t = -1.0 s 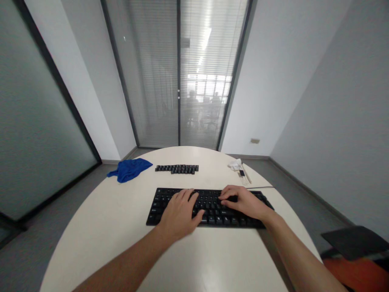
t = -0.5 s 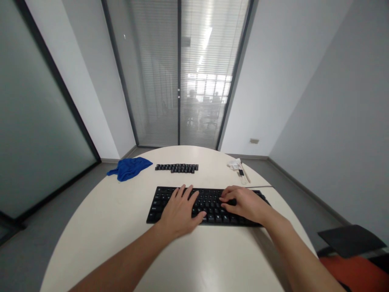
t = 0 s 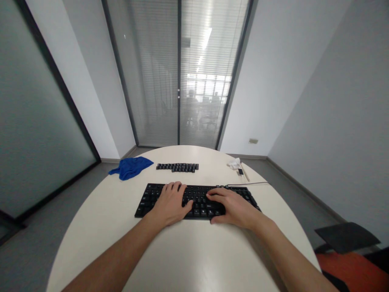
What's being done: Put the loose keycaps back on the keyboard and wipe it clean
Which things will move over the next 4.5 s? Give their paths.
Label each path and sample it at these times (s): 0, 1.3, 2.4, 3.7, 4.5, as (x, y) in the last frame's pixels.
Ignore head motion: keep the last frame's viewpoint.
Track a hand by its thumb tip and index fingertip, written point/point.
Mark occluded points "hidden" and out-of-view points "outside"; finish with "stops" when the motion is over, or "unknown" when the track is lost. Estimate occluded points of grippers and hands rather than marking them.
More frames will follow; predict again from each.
black keycap: (193, 170) (193, 170) (197, 177) (200, 193) (200, 196)
left hand: (191, 200)/(187, 187) (194, 201)/(189, 185) (194, 201)/(190, 185) (195, 202)/(197, 196) (195, 203)/(197, 196)
right hand: (212, 223)/(206, 198) (206, 191)/(204, 193) (197, 178)/(198, 177) (200, 192)/(203, 196) (203, 197)/(202, 196)

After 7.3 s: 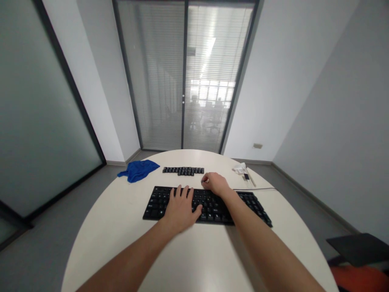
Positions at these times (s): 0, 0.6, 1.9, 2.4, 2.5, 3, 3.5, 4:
black keycap: (202, 181) (206, 196) (206, 200) hidden hidden hidden hidden hidden
left hand: (200, 205)/(194, 189) (200, 205)/(194, 189) (202, 206)/(206, 199) (200, 206)/(205, 202) (201, 206)/(205, 201) (194, 183)/(195, 180) (193, 175)/(197, 172) (197, 178)/(201, 174)
right hand: (205, 183)/(204, 182) (207, 198)/(204, 195) (210, 202)/(204, 202) (210, 204)/(205, 206) (210, 204)/(205, 205) (208, 207)/(208, 204) stops

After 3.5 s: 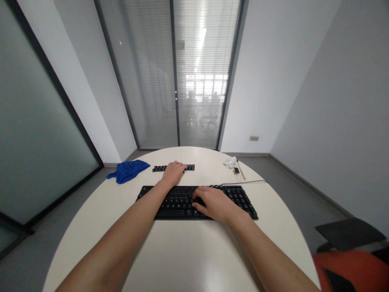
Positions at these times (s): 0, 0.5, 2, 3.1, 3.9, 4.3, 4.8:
black keycap: (183, 171) (186, 172) (188, 195) (186, 197) hidden hidden hidden
left hand: (182, 172)/(187, 169) (185, 175)/(190, 171) (187, 196)/(190, 195) (183, 200)/(190, 198) (184, 209)/(187, 197) (182, 218)/(185, 198) (184, 218)/(187, 197)
right hand: (194, 204)/(194, 201) (194, 204)/(194, 201) (193, 201)/(191, 198) (191, 201)/(188, 196) (185, 223)/(185, 199) (189, 220)/(185, 198) (190, 219)/(189, 202)

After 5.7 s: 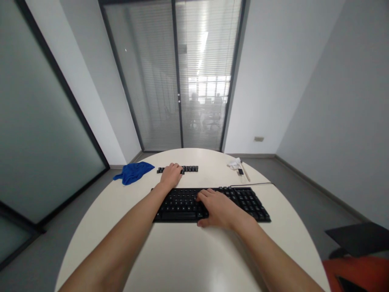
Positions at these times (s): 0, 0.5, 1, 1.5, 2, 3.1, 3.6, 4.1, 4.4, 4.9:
black keycap: (183, 173) (184, 175) (190, 193) (191, 195) (190, 197) (189, 199) hidden hidden hidden hidden
black keycap: (178, 173) (178, 173) (178, 173) (178, 173) (178, 173) (178, 173) (178, 173) (178, 173) (180, 173) (186, 181)
left hand: (181, 174)/(183, 171) (184, 176)/(187, 176) (188, 195)/(191, 192) (189, 196)/(193, 194) (189, 197)/(193, 195) (189, 204)/(191, 200) (189, 203)/(191, 200) (177, 176)/(179, 171) (180, 175)/(180, 173) (185, 183)/(187, 181)
right hand: (200, 225)/(198, 203) (199, 225)/(198, 204) (199, 200)/(198, 200) (200, 200)/(196, 200) (199, 199)/(196, 200) (197, 200)/(190, 202) stops

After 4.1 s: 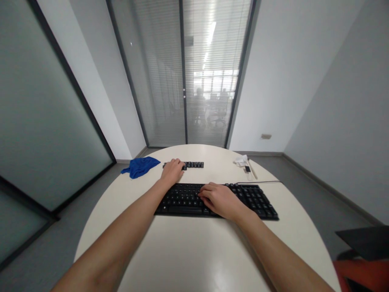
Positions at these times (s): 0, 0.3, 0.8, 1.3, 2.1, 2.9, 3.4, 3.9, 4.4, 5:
black keycap: (185, 169) (185, 168) (193, 177) (190, 185) (191, 192) (190, 194) hidden hidden hidden hidden
black keycap: (181, 169) (181, 169) (181, 169) (181, 169) (181, 169) (181, 169) (181, 169) (181, 169) (182, 169) (188, 173)
left hand: (183, 171)/(184, 167) (185, 171)/(186, 168) (191, 179)/(193, 176) (190, 187)/(193, 184) (191, 193)/(195, 190) (190, 196)/(192, 196) (190, 197)/(191, 199) (184, 183)/(185, 183) (182, 170)/(183, 167) (189, 175)/(189, 173)
right hand: (203, 198)/(199, 199) (203, 198)/(199, 199) (203, 198)/(200, 200) (202, 197)/(199, 198) (199, 197)/(194, 193) (198, 198)/(193, 196) (199, 198)/(194, 198) (199, 197)/(195, 197) stops

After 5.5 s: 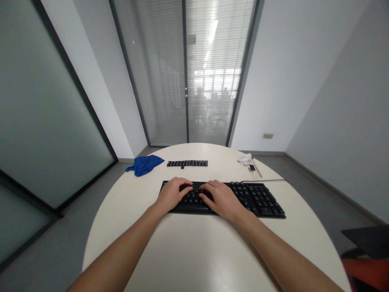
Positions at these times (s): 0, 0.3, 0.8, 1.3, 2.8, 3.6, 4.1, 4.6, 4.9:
black keycap: (182, 168) (182, 168) (182, 168) (182, 168) (182, 168) (182, 168) (183, 167) (189, 176) (191, 187)
left hand: (191, 187)/(192, 185) (191, 188)/(193, 186) (192, 191)/(194, 190) (189, 188)/(193, 187) (192, 186)/(186, 180) (184, 177)/(183, 174) (182, 170)/(185, 166) (188, 177)/(189, 175) (189, 188)/(191, 187)
right hand: (201, 194)/(200, 190) (199, 197)/(196, 190) (199, 197)/(196, 191) (198, 199)/(193, 192) (196, 212)/(193, 193) (197, 212)/(194, 194) stops

